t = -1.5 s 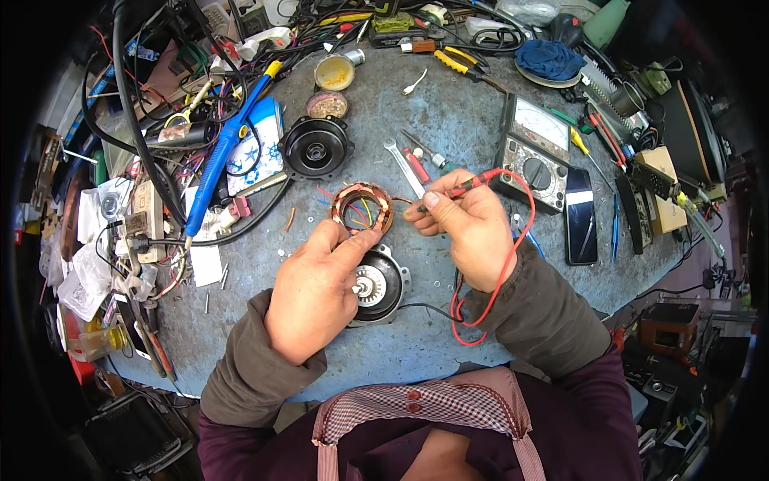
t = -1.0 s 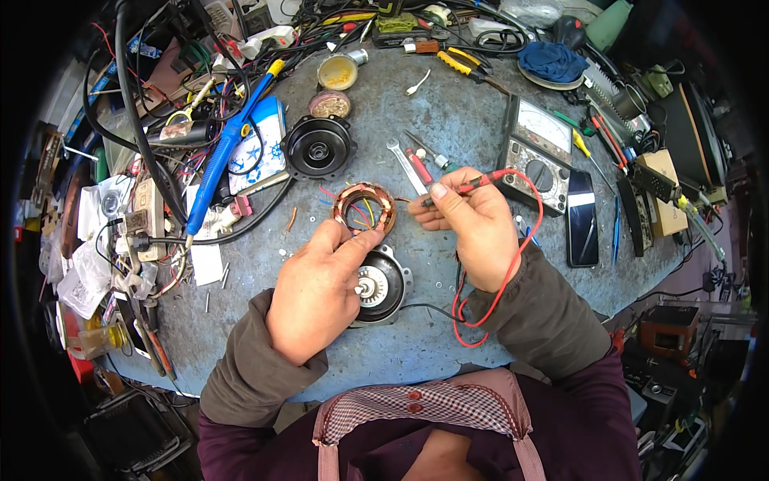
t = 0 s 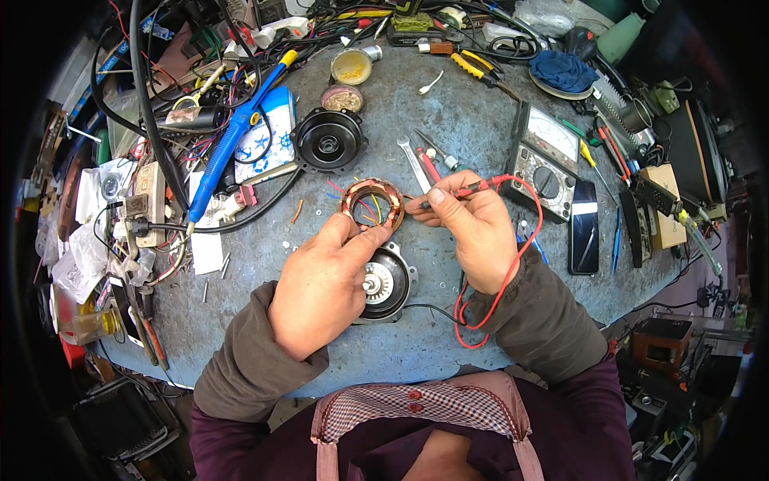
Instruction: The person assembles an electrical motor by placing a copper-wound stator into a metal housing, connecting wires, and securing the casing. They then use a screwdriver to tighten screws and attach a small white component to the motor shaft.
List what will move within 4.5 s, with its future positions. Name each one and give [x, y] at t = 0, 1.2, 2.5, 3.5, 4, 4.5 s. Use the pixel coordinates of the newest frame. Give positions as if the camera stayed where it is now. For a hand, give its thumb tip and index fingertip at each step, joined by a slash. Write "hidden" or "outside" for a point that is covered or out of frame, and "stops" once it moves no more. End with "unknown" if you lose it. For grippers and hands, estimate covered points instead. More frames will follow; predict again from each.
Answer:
copper-wound stator ring: hidden [375, 209] hidden [381, 190] [385, 197] [364, 200]
right hand: [435, 189]/[430, 193] [440, 188]/[435, 187] [402, 229]/[395, 195] [388, 209]/[389, 205] [389, 196]/[394, 195] [386, 197]/[387, 183]

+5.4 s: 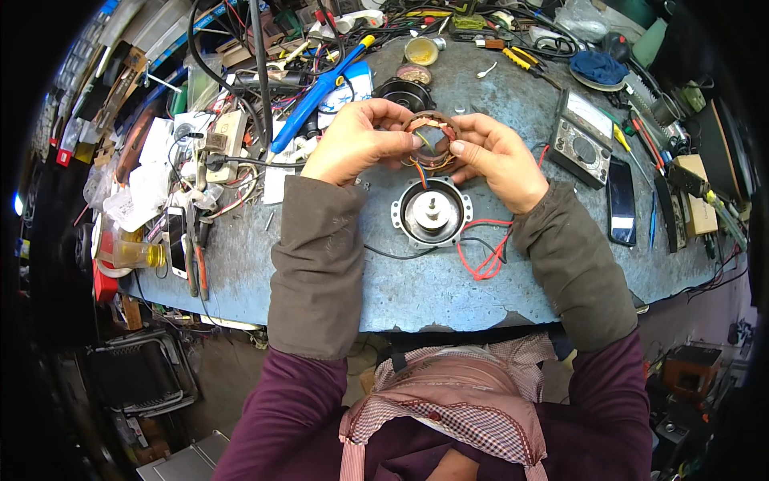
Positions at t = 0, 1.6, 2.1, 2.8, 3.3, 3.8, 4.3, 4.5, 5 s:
copper-wound stator ring: [431, 139] [424, 212] [430, 211] [429, 210] [432, 209] stops
left hand: [418, 141]/[414, 125] [440, 173]/[428, 180] [435, 175]/[425, 182] [432, 175]/[423, 181] [433, 191]/[439, 179] [433, 190]/[439, 180] [435, 189]/[438, 185] [434, 189]/[437, 185] [430, 193]/[431, 191]
right hand: [452, 141]/[443, 127] [465, 242]/[439, 224] [465, 239]/[444, 226] [467, 239]/[447, 224] [465, 228]/[450, 219] [461, 241]/[451, 199] [468, 235]/[458, 199] [469, 234]/[457, 196] [461, 243]/[447, 187]

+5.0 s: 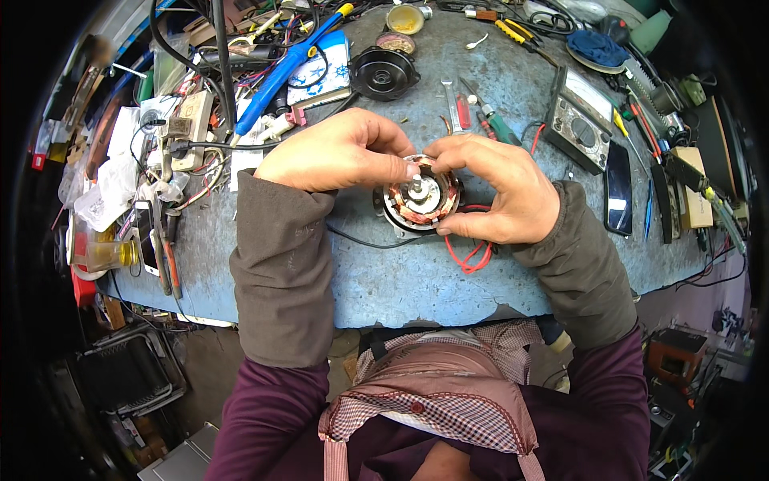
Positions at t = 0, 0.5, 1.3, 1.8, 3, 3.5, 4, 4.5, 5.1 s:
copper-wound stator ring: [421, 192] [419, 193] [425, 179] [424, 169] [435, 177] [425, 188] [424, 191] [420, 199] [420, 200]
left hand: [414, 174]/[415, 171] [410, 177]/[413, 171] [412, 152]/[412, 157] [404, 140]/[408, 151] [414, 155]/[411, 161] [413, 168]/[410, 167] [414, 172]/[412, 168] [412, 177]/[410, 176] [411, 182]/[408, 177]
right hand: [449, 230]/[435, 168] [448, 229]/[428, 159] [469, 181]/[432, 135] [440, 184]/[431, 111] [475, 187]/[441, 124] [452, 222]/[432, 147] [451, 225]/[433, 155] [448, 233]/[436, 170] [448, 228]/[441, 176]

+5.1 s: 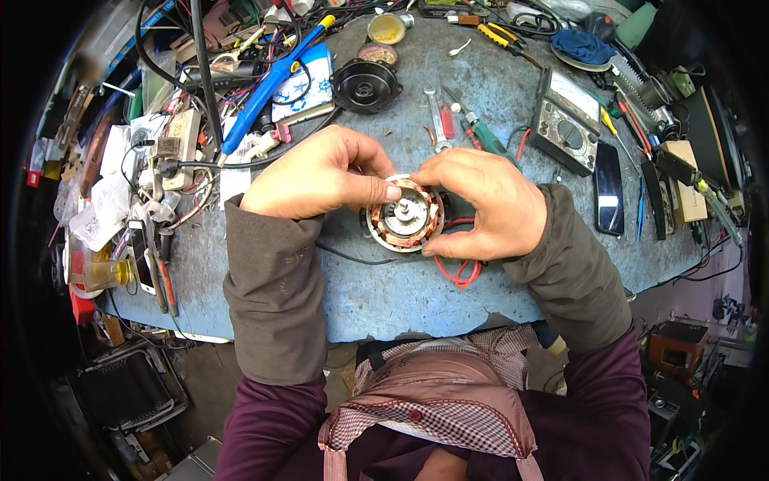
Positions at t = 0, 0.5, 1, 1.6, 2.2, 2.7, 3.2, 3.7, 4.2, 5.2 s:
copper-wound stator ring: [405, 214] [410, 213] [408, 214] [412, 212] [409, 212] [405, 213] [405, 212] [408, 214] [404, 216] [425, 170]
black motor housing with rotor and shaft: [404, 216] [404, 216] [404, 216] [404, 216] [406, 216] [403, 217] [405, 216] [405, 218] [404, 219] [421, 174]
left hand: [395, 196]/[393, 191] [398, 196]/[394, 189] [395, 199]/[391, 191] [396, 198]/[390, 185] [393, 198]/[396, 191] [398, 187]/[394, 191] [389, 211]/[404, 179] [395, 208]/[407, 181] [394, 200]/[402, 187] [399, 214]/[415, 143]
right hand: [434, 241]/[424, 189] [439, 238]/[423, 185] [438, 240]/[421, 185] [433, 242]/[420, 176] [416, 194]/[421, 182] [423, 217]/[402, 178] [430, 208]/[403, 178] [437, 205]/[406, 176] [431, 201]/[403, 176] [434, 203]/[424, 135]

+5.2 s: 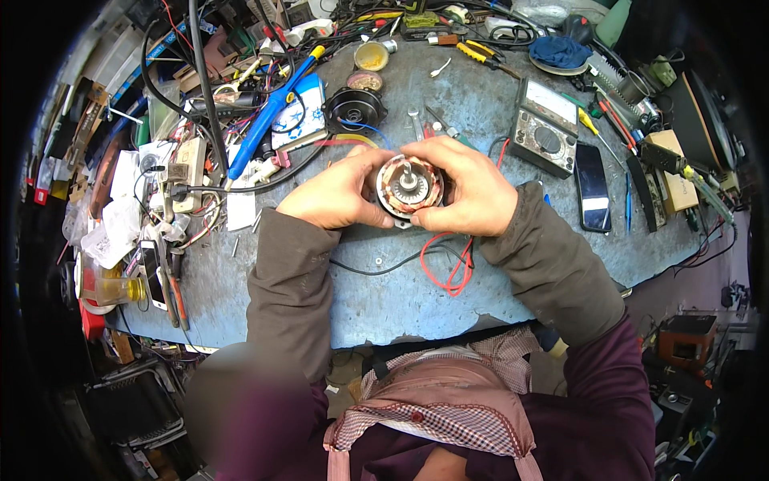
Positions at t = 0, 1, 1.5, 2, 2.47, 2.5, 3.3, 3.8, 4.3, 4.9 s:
copper-wound stator ring: [411, 186] [423, 170] [421, 171] [424, 163] [421, 159] [420, 159] [423, 157] [421, 156] [422, 156] [411, 166]
black motor housing with rotor and shaft: [407, 190] [396, 168] [401, 171] [400, 164] [399, 165] [397, 165] [401, 166] stops
left hand: [390, 228]/[402, 162] [373, 130]/[377, 132] [383, 133]/[375, 148] [384, 128]/[389, 140] [374, 121]/[396, 135] [371, 121]/[395, 133] [377, 124]/[387, 141] [375, 127]/[391, 138] [375, 126]/[389, 143] [371, 121]/[400, 128]
right hand: [421, 216]/[407, 154] [419, 208]/[417, 132] [431, 206]/[418, 133] [433, 191]/[427, 125] [421, 191]/[415, 131] [421, 193]/[415, 129] [419, 186]/[413, 131] [419, 190]/[411, 129] [419, 180]/[412, 131] [410, 197]/[414, 129]

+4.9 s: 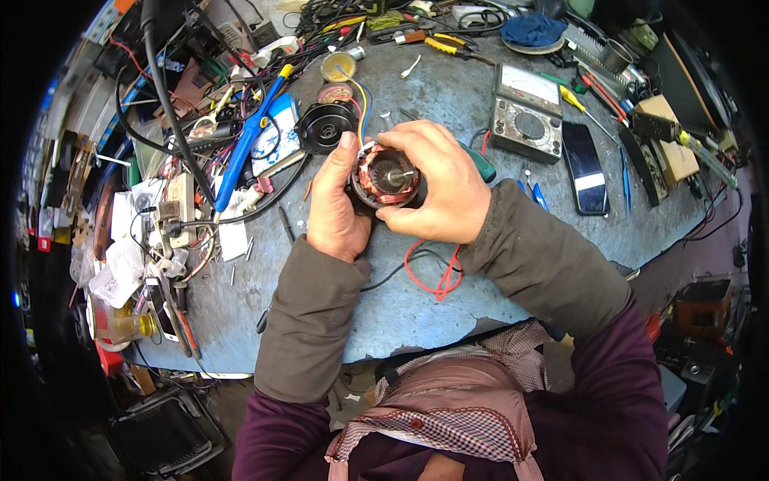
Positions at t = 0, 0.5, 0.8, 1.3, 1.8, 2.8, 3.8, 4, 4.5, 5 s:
left hand: [342, 136]/[374, 137] [366, 144]/[373, 143] [365, 147]/[373, 144] [369, 167]/[370, 147] [370, 187]/[368, 150] [391, 198]/[372, 125] [391, 199]/[386, 145] [390, 230]/[383, 145] [389, 239]/[388, 147] [388, 238]/[390, 149]
right hand: [392, 207]/[385, 137] [388, 211]/[389, 142] [387, 217]/[389, 151] [387, 205]/[398, 154] [403, 199]/[386, 163] [397, 178]/[386, 150] [396, 195]/[385, 147] [400, 223]/[389, 151] [396, 226]/[388, 151] [398, 218]/[384, 151]

